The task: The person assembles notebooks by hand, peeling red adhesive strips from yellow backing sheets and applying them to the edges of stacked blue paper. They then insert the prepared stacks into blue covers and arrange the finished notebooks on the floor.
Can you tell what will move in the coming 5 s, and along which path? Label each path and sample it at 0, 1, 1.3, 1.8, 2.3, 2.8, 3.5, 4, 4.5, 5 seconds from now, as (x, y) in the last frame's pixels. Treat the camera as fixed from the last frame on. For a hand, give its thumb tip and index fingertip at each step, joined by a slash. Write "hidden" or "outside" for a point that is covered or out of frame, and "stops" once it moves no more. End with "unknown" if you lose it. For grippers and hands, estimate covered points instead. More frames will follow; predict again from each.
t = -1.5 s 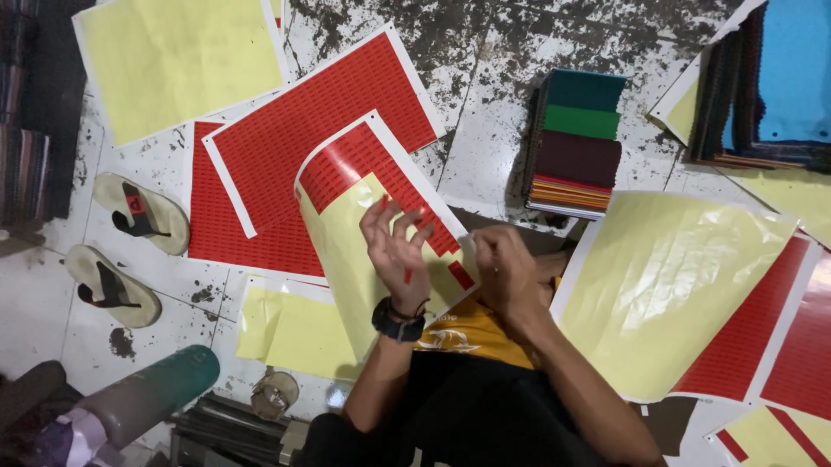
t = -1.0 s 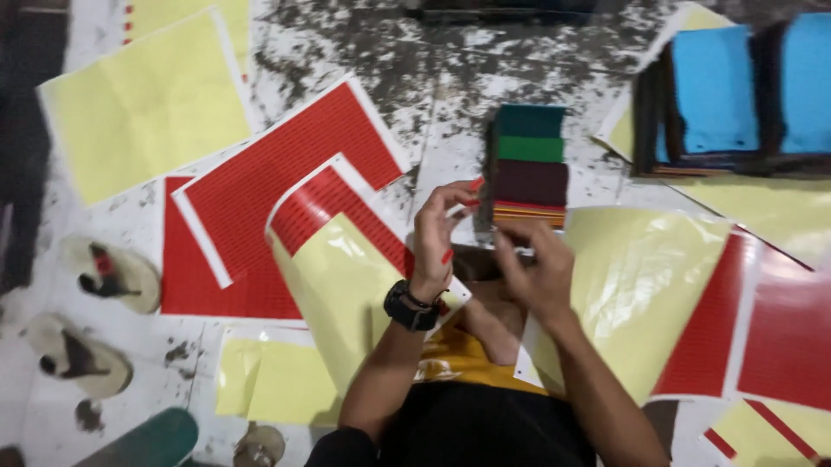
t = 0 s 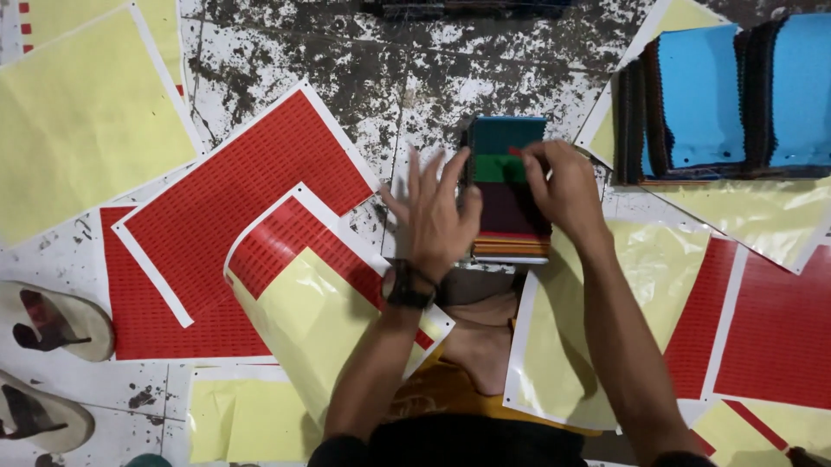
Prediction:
small red sticker: (514, 152) (493, 130) (488, 125) (488, 125) (488, 125) hidden hidden hidden hidden hidden
small red sticker: hidden hidden hidden hidden hidden (461, 126) (484, 136) (489, 128) stops
left hand: (471, 187)/(464, 151) (465, 141)/(484, 138) (449, 144)/(463, 103) (434, 120)/(443, 105) (438, 124)/(446, 111) (441, 124)/(451, 114) (463, 134)/(478, 121) (452, 141)/(468, 128) (454, 139)/(483, 129) (440, 132)/(461, 104)
right hand: (526, 157)/(525, 154) (509, 132)/(503, 111) (504, 131)/(504, 121) (507, 128)/(512, 121) (500, 132)/(507, 118) (507, 145)/(509, 138) (497, 144)/(494, 143) (494, 131)/(497, 136) (504, 131)/(500, 110) (504, 122)/(512, 128)

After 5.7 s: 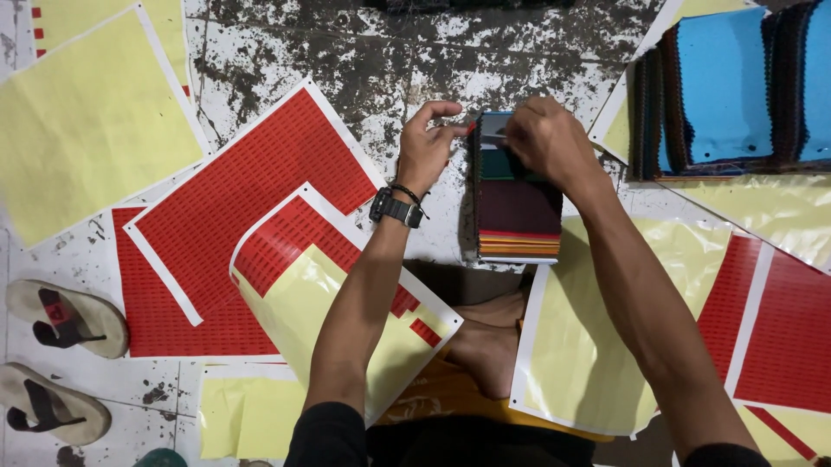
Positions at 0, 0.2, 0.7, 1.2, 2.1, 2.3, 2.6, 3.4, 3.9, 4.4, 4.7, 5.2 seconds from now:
small red sticker: (470, 128) (477, 133) (491, 136) hidden hidden hidden hidden hidden hidden hidden hidden hidden
small red sticker: hidden hidden hidden hidden (472, 131) (487, 143) (491, 148) hidden hidden hidden hidden hidden
small red sticker: hidden hidden hidden hidden (445, 159) (455, 162) (462, 164) (455, 154) (450, 148) (491, 148) (494, 134) (491, 124)
left hand: (445, 133)/(459, 110) (452, 133)/(465, 108) (473, 136)/(482, 108) (462, 138)/(485, 128) (451, 122)/(460, 96) (471, 133)/(478, 97) (475, 137)/(488, 102) (464, 138)/(493, 121) (455, 123)/(467, 100) (495, 99)/(506, 95) (445, 111)/(448, 97) (476, 138)/(486, 135)
right hand: (510, 138)/(514, 132) (504, 170)/(506, 157) (503, 143)/(504, 142) (500, 129)/(500, 131) (513, 181)/(513, 160) (508, 143)/(506, 137) (502, 149)/(500, 144) (513, 131)/(512, 102) (522, 130)/(529, 141) (499, 148)/(495, 149) (507, 135)/(502, 139) (501, 134)/(502, 134)

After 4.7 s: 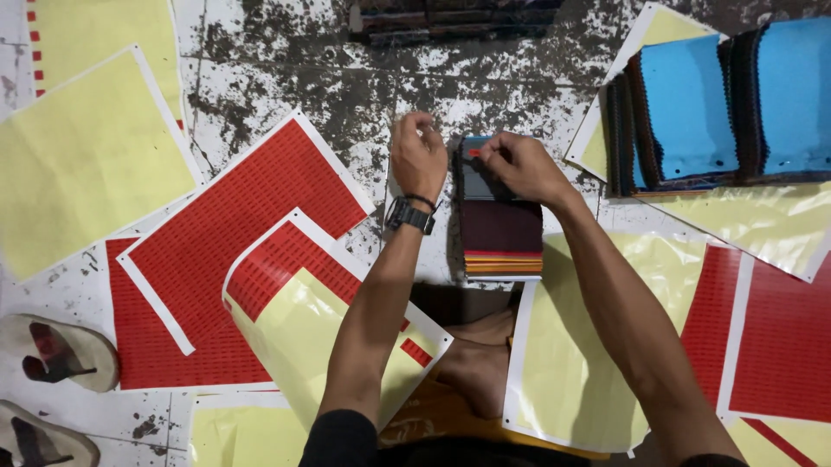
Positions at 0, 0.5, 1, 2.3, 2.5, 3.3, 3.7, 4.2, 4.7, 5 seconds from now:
small red sticker: hidden hidden hidden (469, 175) (477, 153) (476, 147) (476, 143) hidden hidden hidden
left hand: (428, 133)/(429, 120) (459, 157)/(468, 155) (446, 159)/(457, 143) (470, 114)/(471, 107) (431, 123)/(434, 116) (456, 157)/(472, 150) (442, 159)/(453, 146) (476, 169)/(483, 163) (483, 182)/(486, 162) (459, 169)/(461, 144)
right hand: (487, 154)/(483, 158) (483, 153)/(485, 153) (496, 144)/(503, 143) (478, 175)/(474, 177) (486, 156)/(486, 157) (499, 151)/(497, 133) (499, 137)/(501, 143) (505, 194)/(501, 188) (498, 202)/(507, 199) (507, 197)/(498, 167)

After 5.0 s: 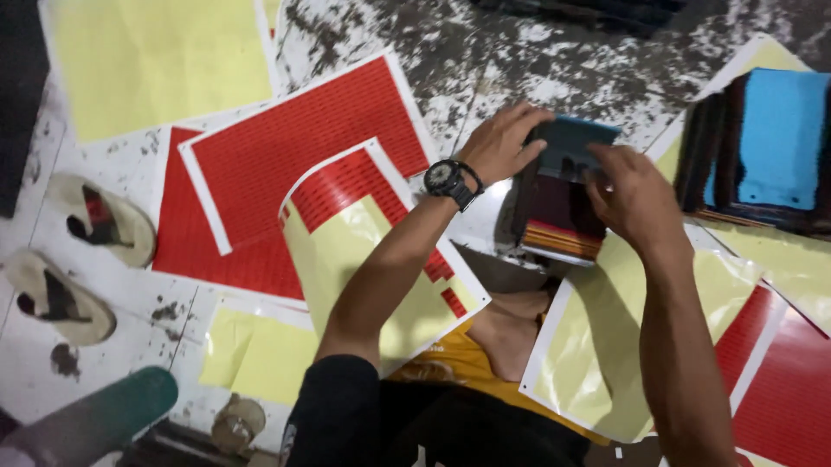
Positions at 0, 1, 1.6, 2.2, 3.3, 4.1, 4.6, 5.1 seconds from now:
left hand: (544, 141)/(552, 117) (421, 292)/(425, 273) (439, 294)/(429, 261) (445, 290)/(432, 256) (432, 283)/(431, 273) (423, 279)/(417, 267) (422, 282)/(409, 264) (423, 274)/(400, 256)
right hand: (588, 177)/(589, 145) (435, 292)/(449, 273) (445, 264)/(442, 282) (447, 288)/(461, 266) (442, 277)/(453, 265) (441, 275)/(451, 271) (443, 273)/(447, 270) (426, 277)/(438, 262)

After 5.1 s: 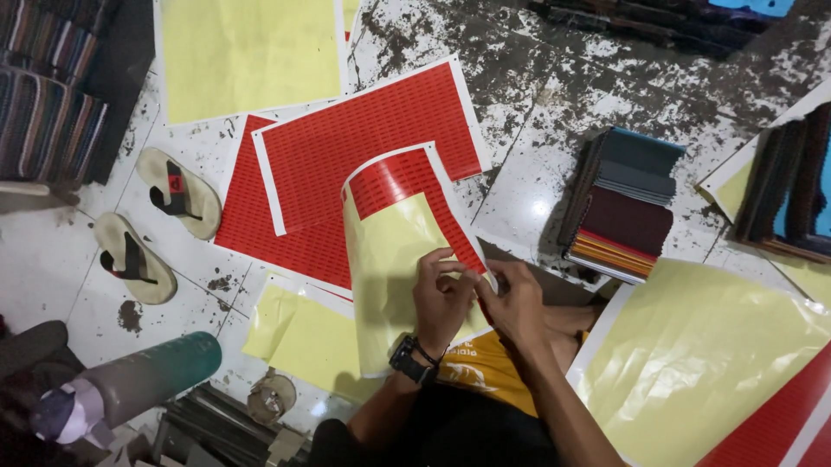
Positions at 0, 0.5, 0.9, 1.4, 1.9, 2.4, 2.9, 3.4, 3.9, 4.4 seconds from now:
left hand: (472, 272)/(450, 252) (470, 284)/(451, 252) (463, 274)/(442, 245) (472, 278)/(444, 244) (458, 269)/(434, 246) (458, 270)/(435, 247) (400, 258)/(396, 233) (403, 259)/(392, 234) (391, 239)/(391, 221) (521, 181)/(541, 180)
right hand: (472, 277)/(484, 264) (482, 276)/(486, 271) (471, 273)/(481, 261) (475, 291)/(476, 275) (464, 265)/(471, 262) (467, 263)/(476, 262) (433, 302)/(443, 289) (460, 259)/(468, 254) (455, 274)/(464, 265) (573, 253)/(595, 234)

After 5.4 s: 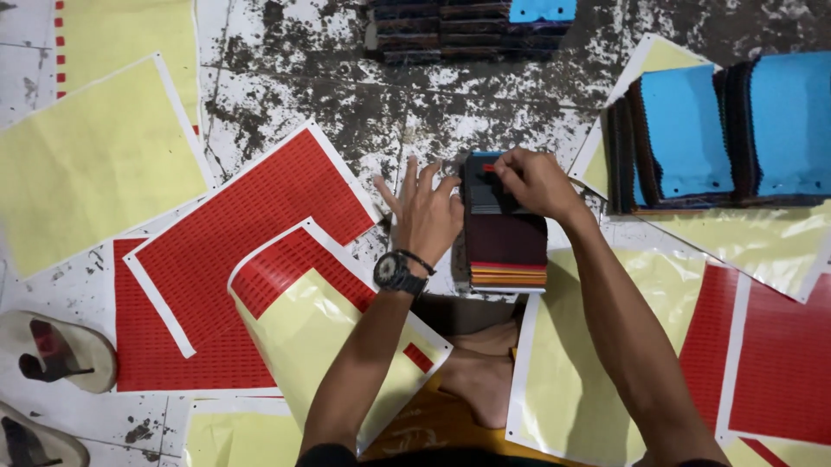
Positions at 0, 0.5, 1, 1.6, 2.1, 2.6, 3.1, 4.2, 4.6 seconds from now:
left hand: (451, 198)/(456, 185) (456, 178)/(465, 175) (463, 179)/(473, 172) (449, 181)/(470, 167) (460, 186)/(481, 160) (463, 186)/(480, 155) (459, 176)/(478, 170) (460, 164)/(467, 136) (458, 170)/(475, 143)
right hand: (499, 170)/(499, 175) (493, 168)/(492, 172) (503, 169)/(500, 156) (508, 204)/(512, 192) (497, 181)/(494, 182) (498, 174)/(496, 173) (492, 170)/(492, 171) (500, 185)/(495, 169) (497, 169)/(494, 171)

